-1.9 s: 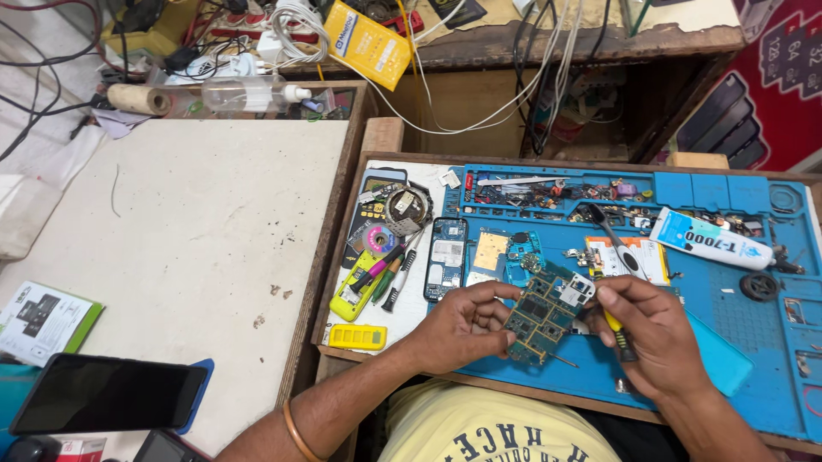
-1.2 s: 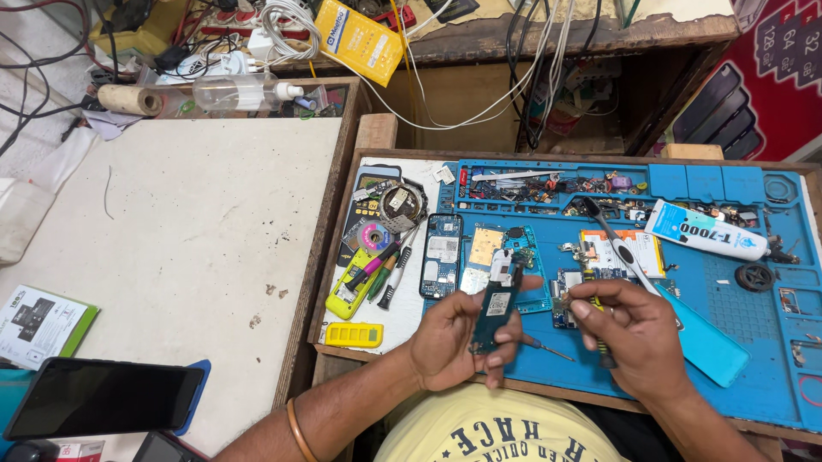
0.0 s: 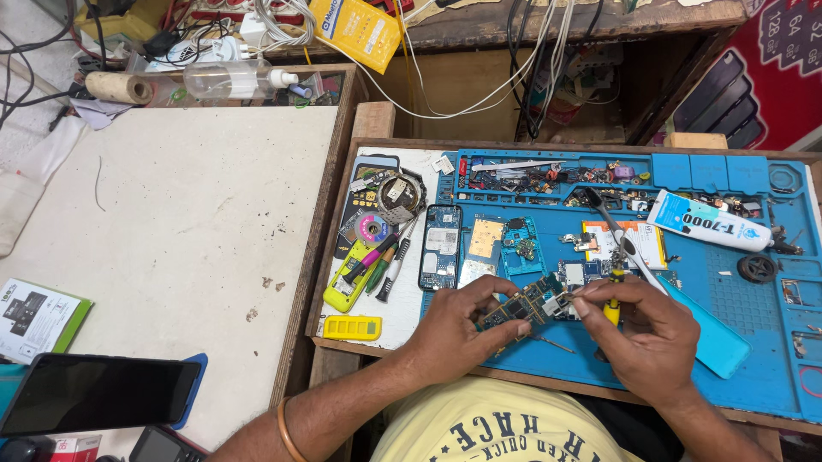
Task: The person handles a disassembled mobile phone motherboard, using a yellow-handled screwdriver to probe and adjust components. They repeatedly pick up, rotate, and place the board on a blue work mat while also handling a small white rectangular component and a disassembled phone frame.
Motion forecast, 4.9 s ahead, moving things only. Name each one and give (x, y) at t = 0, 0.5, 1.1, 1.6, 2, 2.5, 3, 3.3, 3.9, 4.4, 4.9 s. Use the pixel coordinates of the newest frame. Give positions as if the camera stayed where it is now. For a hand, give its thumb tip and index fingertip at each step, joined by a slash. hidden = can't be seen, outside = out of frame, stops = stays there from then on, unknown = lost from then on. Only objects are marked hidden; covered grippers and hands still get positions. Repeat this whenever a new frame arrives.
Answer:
green phone motherboard: (524, 308) (529, 320) (530, 326) (528, 327) (528, 322) (528, 317) (494, 261) (481, 244) (484, 241) (503, 263) (529, 292)
yellow-handled screwdriver: (613, 308) (597, 316) (595, 314) (595, 310) (606, 307) (607, 308) (614, 303) (634, 283) (642, 271) (627, 289) (609, 293)
left hand: (523, 332)/(514, 298) (527, 339)/(517, 310) (531, 347)/(520, 316) (530, 344)/(521, 315) (527, 334)/(519, 307) (524, 329)/(522, 302) (488, 275)/(484, 250) (471, 257)/(471, 230) (470, 262)/(464, 228) (488, 280)/(490, 247) (506, 306)/(516, 275)
right hand: (585, 310)/(589, 293) (566, 315)/(572, 299) (563, 311)/(571, 296) (567, 309)/(573, 293) (572, 306)/(577, 280) (581, 310)/(581, 297) (587, 304)/(580, 289) (605, 283)/(600, 267) (629, 264)/(619, 247) (594, 281)/(590, 258) (574, 296)/(575, 276)

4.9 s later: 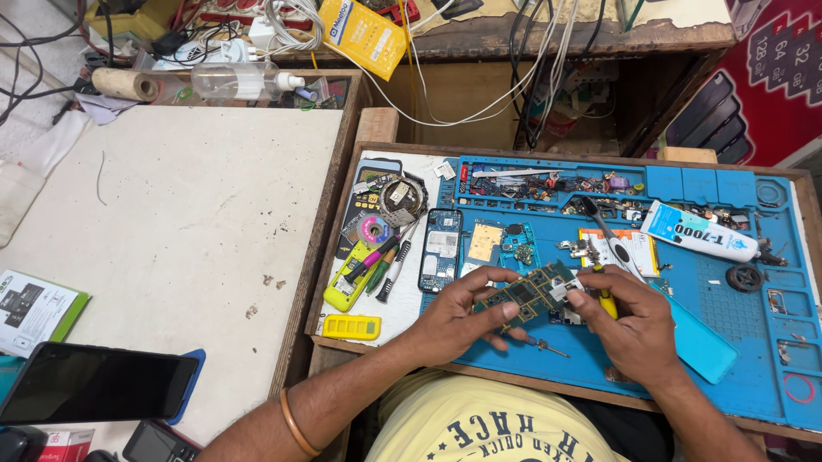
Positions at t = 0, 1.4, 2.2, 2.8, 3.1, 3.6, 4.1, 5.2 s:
green phone motherboard: (529, 296) (521, 292) (534, 282) (533, 287) (536, 293) (536, 292) (533, 286) (560, 290)
left hand: (507, 309)/(517, 280) (504, 326)/(496, 255) (498, 310)/(487, 232) (501, 319)/(495, 258) (501, 327)/(495, 266) (501, 323)/(494, 263) (500, 314)/(491, 259) (505, 294)/(527, 334)
right hand: (573, 301)/(574, 282) (569, 328)/(581, 260) (580, 318)/(602, 257) (581, 322)/(605, 254) (580, 326)/(606, 258) (580, 328)/(605, 261) (578, 321)/(600, 259) (590, 312)/(611, 252)

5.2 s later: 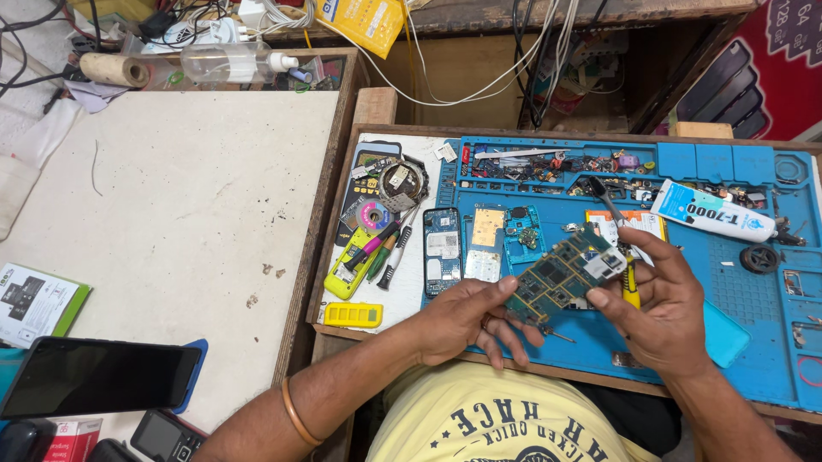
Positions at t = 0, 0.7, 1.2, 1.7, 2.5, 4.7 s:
green phone motherboard: (565, 275) (564, 297) (560, 286) (594, 261) (593, 265) (580, 269)
yellow-handled screwdriver: (631, 282) (627, 275) (603, 291) (632, 275) (632, 276) (623, 283)
dark disassembled phone frame: (442, 252) (442, 252) (442, 252) (441, 240) (440, 236) (417, 244)
left hand: (508, 280)/(531, 320) (528, 319)/(536, 342) (527, 313)/(537, 333) (474, 288)/(462, 254) (451, 270)/(444, 240) unknown
right hand: (596, 297)/(620, 235) (593, 279)/(615, 220) (570, 298)/(588, 232) (599, 281)/(626, 220) (598, 283)/(624, 220) (590, 293)/(620, 229)

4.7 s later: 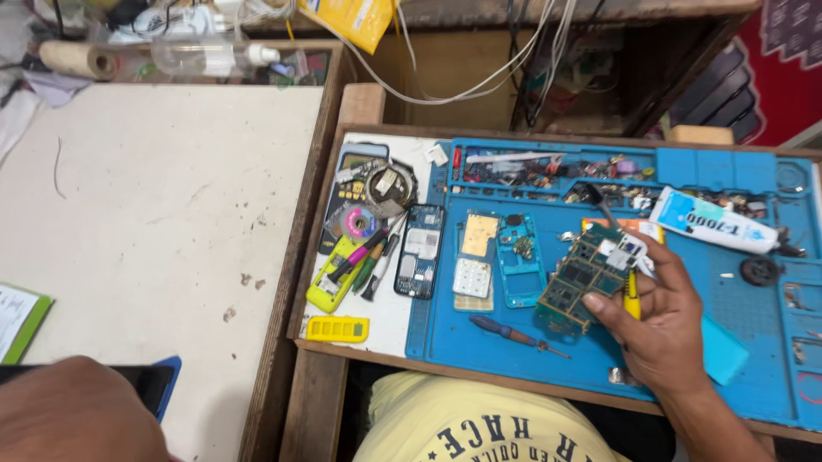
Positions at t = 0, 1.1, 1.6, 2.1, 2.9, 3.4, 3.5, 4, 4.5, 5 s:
small black and white glue tube: (381, 263) (381, 263) (381, 263) (369, 234) (350, 190) (337, 194) hidden hidden hidden hidden
pink solder wick spool: (358, 223) (358, 223) (358, 223) (358, 223) (358, 223) (358, 223) (375, 224) (377, 227) stops
round metal watch case: (389, 187) (398, 153) stops
small white rectangular keypad sheet: hidden hidden (373, 180) (356, 193) (356, 193) (356, 193) (356, 193) (356, 193) (359, 186) (350, 182)

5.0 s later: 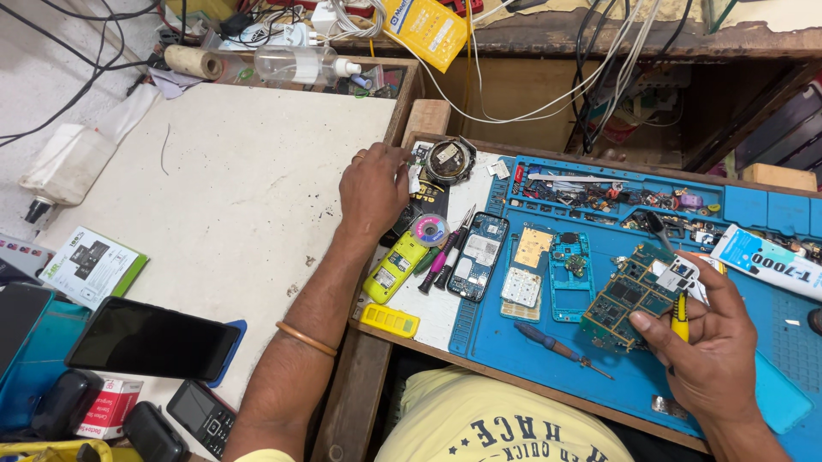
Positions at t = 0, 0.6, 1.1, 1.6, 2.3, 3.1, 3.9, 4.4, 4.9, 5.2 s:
green phone motherboard: (638, 296) (636, 298) (637, 298) (635, 298) (634, 298) (635, 298) (636, 298) (637, 298) (616, 303) (608, 287)
round watch movement module: (447, 154) (447, 154) (447, 154) (447, 154) (447, 154) (435, 138) (436, 148) stops
left hand: (407, 170)/(410, 157) (434, 184)/(422, 173) (416, 163)/(403, 166) (415, 162)/(415, 151) (445, 177)/(436, 142) (435, 146)/(423, 120) (427, 143)/(412, 106) (537, 219)/(539, 201) (596, 288)/(608, 268) (577, 273)/(586, 254)
right hand: (640, 321)/(673, 257) (639, 321)/(671, 256) (638, 322)/(672, 258) (637, 321)/(670, 257) (637, 323)/(669, 258) (638, 324)/(670, 258) (638, 323)/(673, 261) (639, 322)/(675, 258) (638, 325)/(670, 260) (629, 328)/(656, 265)

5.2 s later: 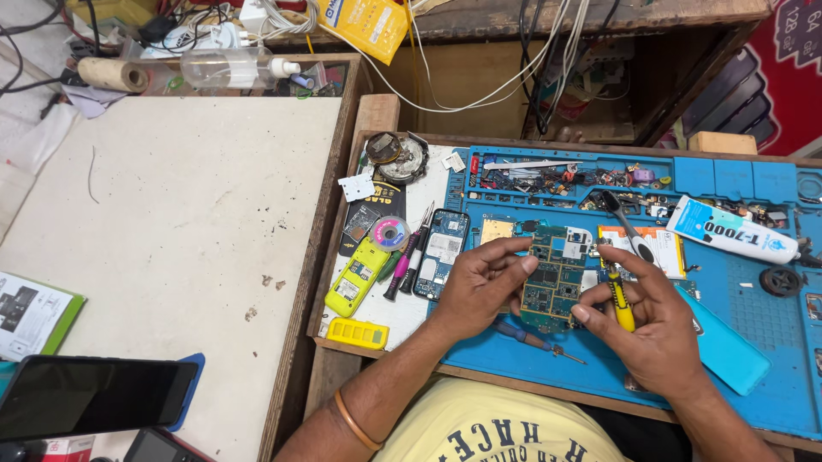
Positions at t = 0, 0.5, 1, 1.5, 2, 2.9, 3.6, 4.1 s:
green phone motherboard: (560, 276) (558, 275) (547, 275) (505, 144) outside outside (474, 240) (442, 230)
yellow-handled screwdriver: (620, 303) (624, 302) (616, 302) (578, 304) (566, 321) stops
left hand: (528, 267)/(536, 245) (526, 266)/(537, 243) (521, 267)/(528, 237) (469, 153)/(476, 130) (470, 4)/outside (647, 42)/outside (453, 233)/(456, 212) (431, 243)/(417, 202)
right hand: (584, 315)/(602, 249) (585, 312)/(605, 249) (581, 310)/(602, 251) (557, 308)/(562, 269) (474, 335)/(461, 270) (445, 330)/(431, 282) (624, 336)/(627, 304) (605, 342)/(606, 314)

